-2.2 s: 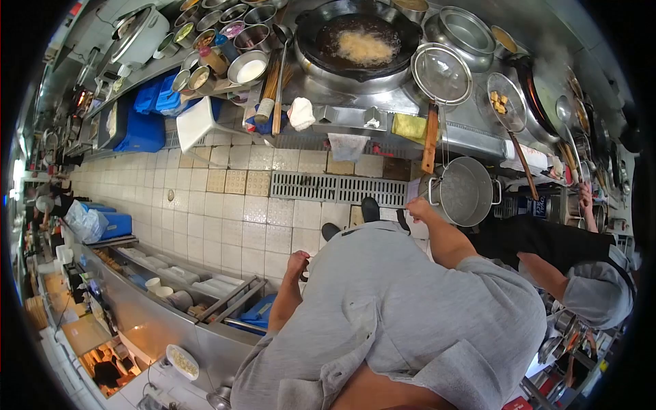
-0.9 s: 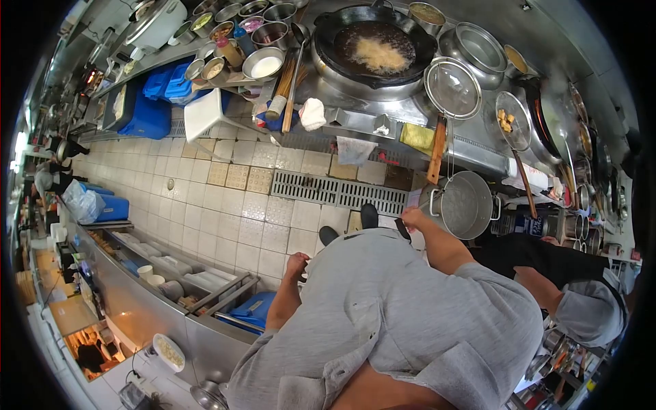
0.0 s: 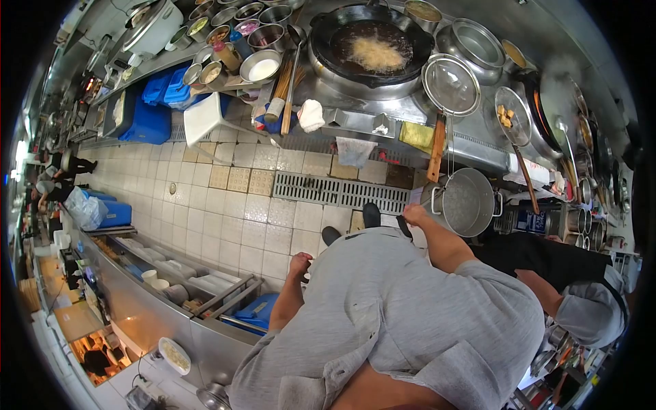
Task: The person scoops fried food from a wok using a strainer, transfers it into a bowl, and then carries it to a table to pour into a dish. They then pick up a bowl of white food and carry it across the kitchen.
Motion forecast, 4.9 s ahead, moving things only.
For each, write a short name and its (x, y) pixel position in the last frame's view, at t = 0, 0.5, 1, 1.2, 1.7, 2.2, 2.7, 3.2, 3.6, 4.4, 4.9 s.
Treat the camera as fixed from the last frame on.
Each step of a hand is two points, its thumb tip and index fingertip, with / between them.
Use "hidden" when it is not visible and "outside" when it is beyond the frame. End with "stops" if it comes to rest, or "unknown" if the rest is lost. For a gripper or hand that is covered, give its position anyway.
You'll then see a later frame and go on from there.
right hand: (409, 217)/(408, 218) (408, 207)/(410, 213) (408, 202)/(409, 206) (408, 205)/(410, 208) (404, 217)/(402, 218) (407, 205)/(408, 206) (406, 209)/(407, 211) (404, 209)/(405, 212) (405, 216)/(406, 220) (406, 222)/(406, 220) (405, 223)/(405, 224)

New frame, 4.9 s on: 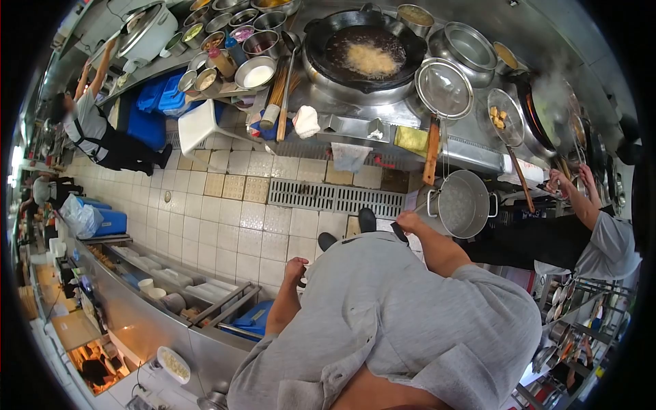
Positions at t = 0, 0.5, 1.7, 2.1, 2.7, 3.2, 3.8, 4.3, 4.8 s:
fine mesh strainer with metal handle: (444, 90) (444, 90) (444, 90) (445, 91) (464, 71) (414, 37) (381, 53) (367, 56) (365, 54)
golden fried food pieces: (371, 60) (371, 60) (371, 60) (371, 60) (371, 60) (371, 60) (371, 60) (352, 53) (351, 48)
right hand: (401, 227)/(401, 227) (402, 226)/(402, 226) (413, 207)/(409, 213) (458, 168)/(445, 171) (463, 145)/(459, 142) (445, 94)/(443, 92) (417, 93)/(415, 93) (415, 92)/(415, 95) (401, 85)/(403, 88)

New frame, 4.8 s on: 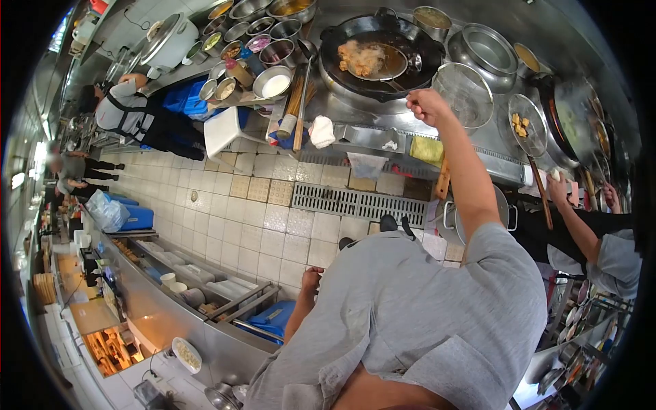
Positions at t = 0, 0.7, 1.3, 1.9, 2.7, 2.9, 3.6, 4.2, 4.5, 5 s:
fine mesh strainer with metal handle: (378, 63) (392, 58) (399, 63) (379, 56) (381, 65) stops
golden fried food pieces: (360, 58) (379, 56) (377, 55) (371, 52) (373, 65) stops
right hand: (410, 96)/(412, 99) (423, 101)/(423, 94) (433, 102)/(431, 98) (414, 98)/(414, 91) (422, 110)/(419, 101) stops

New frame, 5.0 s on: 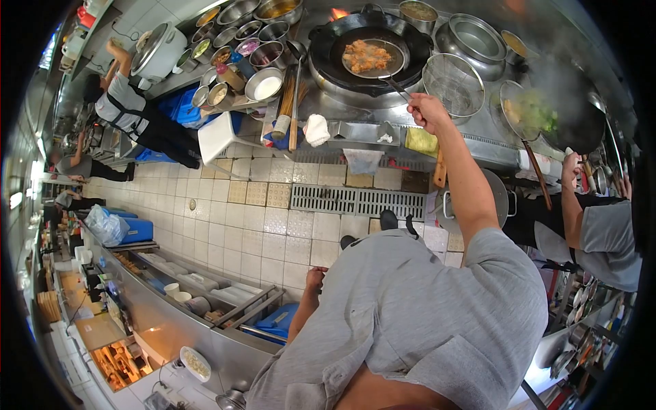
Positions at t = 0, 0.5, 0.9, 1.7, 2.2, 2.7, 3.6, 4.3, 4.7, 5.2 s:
fine mesh strainer with metal handle: (374, 59) (372, 58) (371, 57) (369, 56) (369, 56) (370, 56) (370, 55) (370, 55) (372, 55) (433, 34)
golden fried food pieces: (366, 56) (367, 55) (366, 54) (360, 56) (360, 55) (361, 54) (361, 54) (362, 54) (363, 54) (426, 25)
right hand: (412, 102)/(411, 96) (406, 98)/(406, 100) (411, 103)/(410, 102) (421, 119)/(417, 113) (421, 118)/(416, 112) (421, 118)/(416, 112) (421, 118)/(416, 113) (421, 118)/(417, 112) (422, 119)/(416, 114) (467, 130)/(463, 124)

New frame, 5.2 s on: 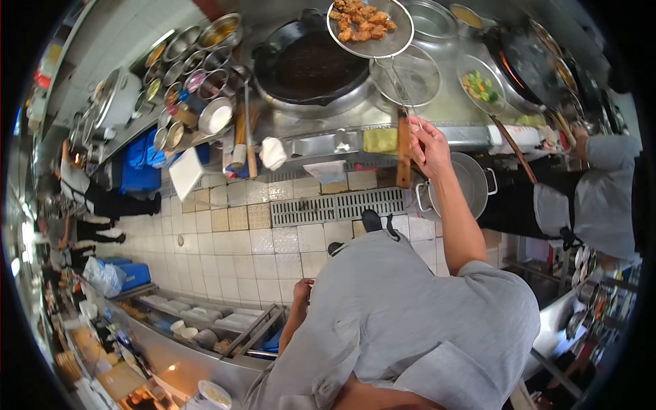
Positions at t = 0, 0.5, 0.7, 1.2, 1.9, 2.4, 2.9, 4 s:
fine mesh strainer with metal handle: (371, 28) (410, 77) (410, 77) (410, 77) (410, 77) (410, 77) (410, 77) outside
golden fried food pieces: (362, 19) (406, 73) (406, 73) (406, 73) (406, 73) (406, 73) (406, 73) outside
left hand: (308, 285)/(313, 281) (310, 266)/(314, 260) (314, 266)/(318, 260) (316, 301)/(318, 297) (321, 270)/(324, 265) (329, 313)/(331, 306) (329, 326)/(331, 326) outside
right hand: (417, 127)/(412, 121) (435, 147)/(428, 149) (446, 107)/(445, 104) (415, 69)/(414, 63) (397, 156)/(407, 162) (398, 154)/(402, 157) (424, 156)/(428, 165) outside

